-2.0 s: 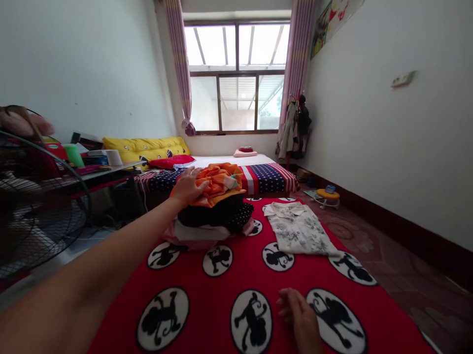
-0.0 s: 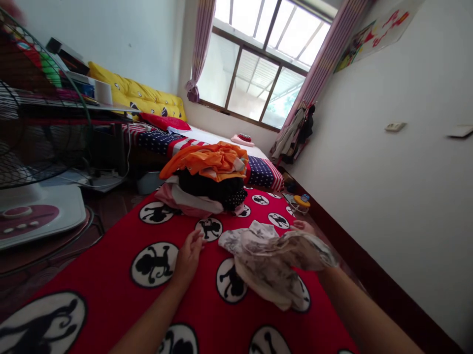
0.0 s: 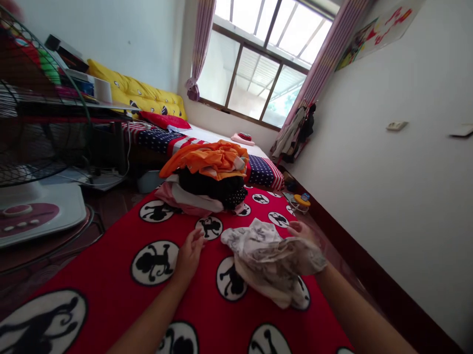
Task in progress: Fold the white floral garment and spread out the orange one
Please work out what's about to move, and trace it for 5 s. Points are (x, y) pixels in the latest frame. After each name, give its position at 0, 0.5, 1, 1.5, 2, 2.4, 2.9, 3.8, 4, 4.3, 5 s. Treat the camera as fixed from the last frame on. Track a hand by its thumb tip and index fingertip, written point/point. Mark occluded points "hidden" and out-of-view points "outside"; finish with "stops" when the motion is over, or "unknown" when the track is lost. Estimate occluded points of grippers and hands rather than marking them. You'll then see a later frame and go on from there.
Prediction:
white floral garment: (269, 258) (258, 261) (265, 259) (267, 255) (275, 264) (272, 273) (213, 283) (208, 304) (194, 300) (195, 305) (225, 334)
left hand: (203, 236)/(202, 230) (208, 241)/(207, 235) (207, 239)/(206, 233) (209, 243)/(209, 235) (208, 241)/(208, 235) (212, 248)/(215, 247) (182, 228)/(193, 229) (195, 224)/(195, 224) (160, 220)/(158, 218) (152, 264)/(144, 247) (117, 351)/outside
right hand: (281, 227)/(283, 229) (254, 270)/(252, 271) (304, 236)/(311, 234) (246, 267)/(246, 272) (281, 240)/(286, 229) (273, 267)/(271, 266) (282, 242)/(283, 237) (272, 275)/(273, 268) (271, 275)/(271, 268) (244, 281)/(248, 269) (319, 294)/(317, 286)

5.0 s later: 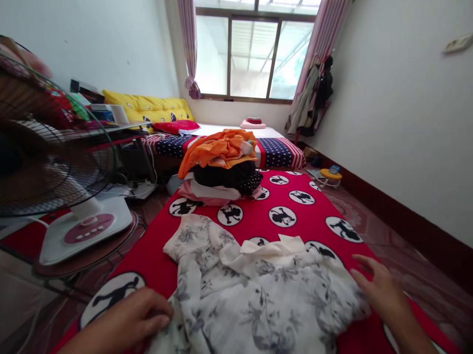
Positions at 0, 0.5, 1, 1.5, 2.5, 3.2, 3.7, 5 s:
white floral garment: (251, 300) (249, 302) (261, 301) (274, 275) (243, 265) (227, 267) (238, 274) (251, 261)
left hand: (170, 312)/(173, 316) (212, 252)/(224, 243) (225, 212)/(221, 217) (220, 259)/(224, 251) (179, 215)/(178, 214) outside/(256, 329) (225, 319)/(235, 319) (261, 212)/(267, 202)
right hand: (354, 265)/(352, 257) (308, 265)/(313, 249) (344, 252)/(346, 256) (342, 286)/(338, 278) outside (314, 283)/(319, 266) (316, 272)/(315, 272) (314, 231)/(313, 219)

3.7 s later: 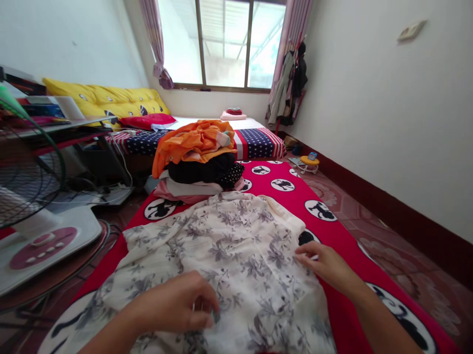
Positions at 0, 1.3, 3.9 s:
white floral garment: (222, 270) (236, 254) (228, 258)
left hand: (208, 320)/(219, 317) (243, 204)/(249, 193) (152, 228)/(142, 219)
right hand: (297, 255)/(296, 255) (294, 217)/(293, 205) unknown

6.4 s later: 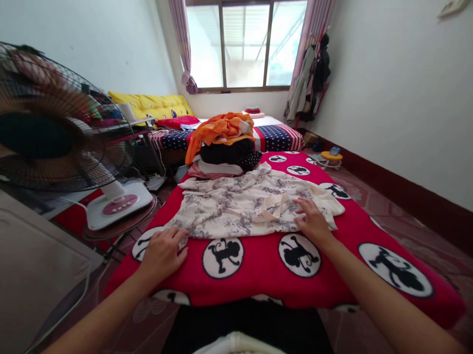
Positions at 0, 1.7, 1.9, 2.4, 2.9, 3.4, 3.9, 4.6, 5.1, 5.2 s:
white floral garment: (244, 206) (249, 206) (249, 206) (250, 205) (253, 205) (265, 204) (261, 207) (247, 211) (227, 209) (221, 209)
left hand: (185, 246)/(188, 237) (186, 208)/(185, 202) (177, 212)/(176, 204) (166, 202)/(168, 202) (196, 177)/(195, 171) (237, 208)/(241, 206) (214, 208)/(214, 207) (208, 214)/(206, 214) (189, 210)/(192, 209) (176, 206)/(178, 202)
right hand: (297, 218)/(291, 202) (279, 221)/(275, 221) (279, 221)/(275, 221) (279, 221)/(275, 221) (278, 222)/(276, 222) (282, 223)/(276, 221) (288, 213)/(283, 209) (265, 197)/(262, 200) (196, 167)/(201, 162) (200, 165)/(205, 159)

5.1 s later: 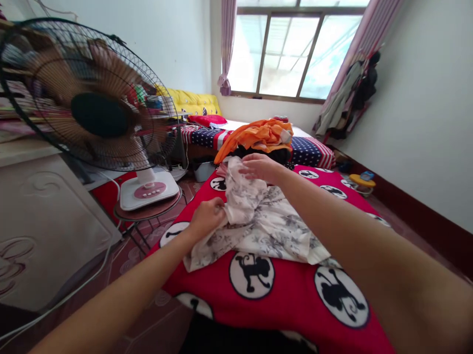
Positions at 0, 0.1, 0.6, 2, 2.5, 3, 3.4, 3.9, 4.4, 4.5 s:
white floral garment: (262, 221) (254, 219) (268, 219) (283, 222) (281, 250) (286, 253) (291, 256) (293, 256) (288, 257) (287, 256)
left hand: (220, 213)/(223, 211) (207, 205)/(209, 201) (240, 245)/(244, 235) (196, 245)/(206, 248) unknown
right hand: (241, 171)/(244, 166) (244, 170)/(247, 164) (362, 231)/(359, 228) (344, 254)/(330, 237) (382, 308)/(376, 310) unknown

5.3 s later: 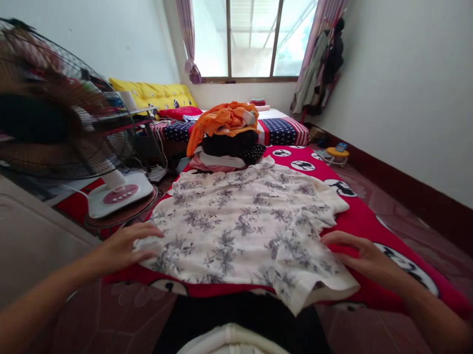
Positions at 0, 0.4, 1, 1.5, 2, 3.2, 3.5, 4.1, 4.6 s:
white floral garment: (244, 224) (239, 225) (241, 229) (240, 198) (242, 201) (244, 194) (236, 194) (239, 199) (254, 199)
left hand: (153, 250)/(162, 240) (163, 266)/(168, 273) unknown
right hand: (331, 256)/(323, 246) (338, 288)/(323, 276) (361, 313)/(342, 292) (305, 169)/(308, 171) (335, 206)/(330, 201) (329, 216)/(334, 224) (331, 219)/(335, 225) (273, 206)/(273, 194) (283, 205)/(287, 194)

